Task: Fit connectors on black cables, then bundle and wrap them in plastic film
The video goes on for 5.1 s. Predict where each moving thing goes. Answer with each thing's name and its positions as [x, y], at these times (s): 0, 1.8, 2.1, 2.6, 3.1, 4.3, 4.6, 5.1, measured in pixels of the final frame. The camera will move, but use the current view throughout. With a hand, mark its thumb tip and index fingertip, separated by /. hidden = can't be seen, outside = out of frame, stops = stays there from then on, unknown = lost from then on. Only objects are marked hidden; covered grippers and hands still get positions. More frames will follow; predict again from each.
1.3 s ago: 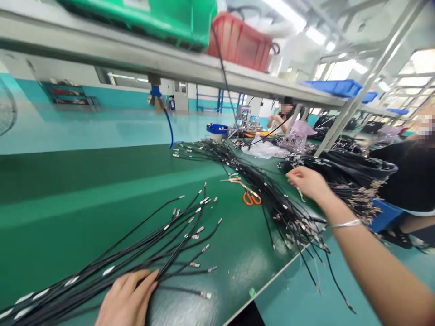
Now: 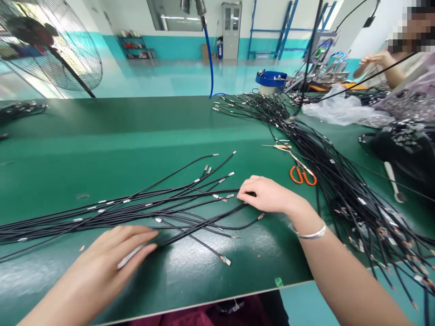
black cable with metal connector: hidden hidden hidden hidden [242, 192] [236, 199] [238, 197] [233, 205]
left hand: [154, 251]/[161, 235] [232, 220]/[236, 217] [229, 218]/[237, 217] [230, 220]/[238, 215] [233, 203]/[238, 193] [230, 201]/[237, 196] [231, 201]/[238, 196] [223, 217]/[235, 204]
right hand: [243, 194]/[241, 198] [263, 170]/[258, 167] [262, 169]/[256, 167] [265, 168]/[260, 170] [255, 189]/[255, 195] [247, 195]/[246, 203] [247, 192]/[249, 202] [238, 199]/[237, 209]

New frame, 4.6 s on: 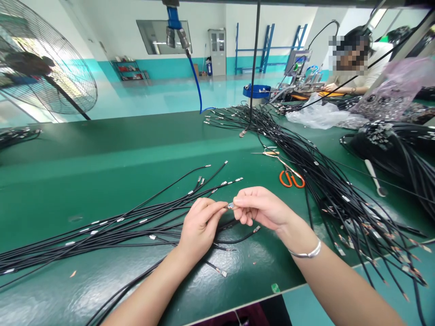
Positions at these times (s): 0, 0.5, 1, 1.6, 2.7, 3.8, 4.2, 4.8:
black cable with metal connector: [227, 206] [221, 215] [178, 252] [167, 274] [294, 204] [407, 190] hidden hidden
left hand: [221, 211]/[228, 205] [213, 227]/[221, 214] [171, 268]/[174, 266] [170, 284]/[159, 272] [100, 258]/[113, 243] [359, 175]/[388, 180] unknown
right hand: [234, 201]/[237, 210] [225, 209]/[226, 219] [182, 246]/[184, 268] [169, 275]/[179, 284] unknown

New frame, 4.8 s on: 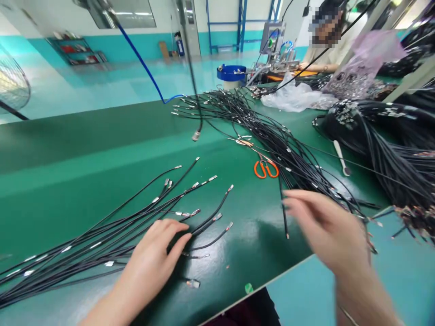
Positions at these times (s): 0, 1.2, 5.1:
black cable with metal connector: [215, 215] [215, 206] [264, 45]
left hand: [188, 238]/[188, 229] [189, 236]/[191, 231] [238, 3]/[240, 8]

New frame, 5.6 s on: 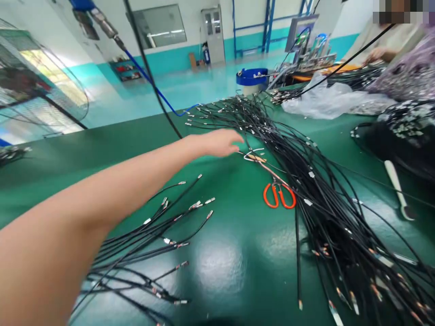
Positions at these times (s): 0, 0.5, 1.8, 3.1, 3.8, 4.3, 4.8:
left hand: [237, 149]/[243, 142] [112, 269]/[123, 249] [126, 258]/[133, 240] outside [247, 54]/[267, 42] unknown

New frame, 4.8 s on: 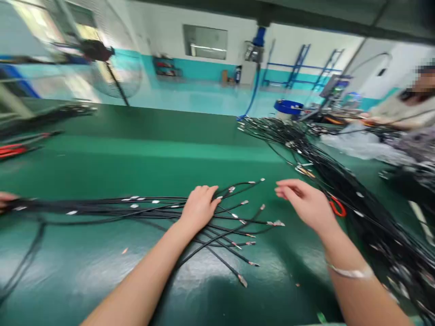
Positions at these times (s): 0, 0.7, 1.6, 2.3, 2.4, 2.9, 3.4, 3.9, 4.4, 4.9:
black cable with metal connector: [241, 190] [237, 196] [240, 186] [233, 193] [233, 193] [233, 194] [241, 202] [244, 206] [245, 204] [242, 209]
left hand: [220, 199]/[219, 189] [219, 187]/[216, 189] [220, 192]/[218, 197] [223, 197]/[226, 197] [223, 196]/[226, 196] [224, 197]/[225, 196] [237, 209]/[246, 199] [240, 211]/[247, 206] [240, 212]/[247, 203] [244, 215]/[243, 216]

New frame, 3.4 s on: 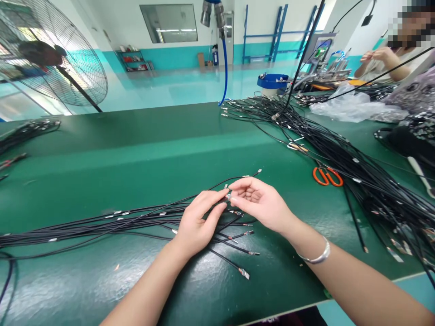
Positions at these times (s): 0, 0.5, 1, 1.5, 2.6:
left hand: [223, 207]/[231, 194] [226, 208]/[232, 202] [227, 209]/[232, 198] [231, 212]/[231, 212] [224, 205]/[230, 199]

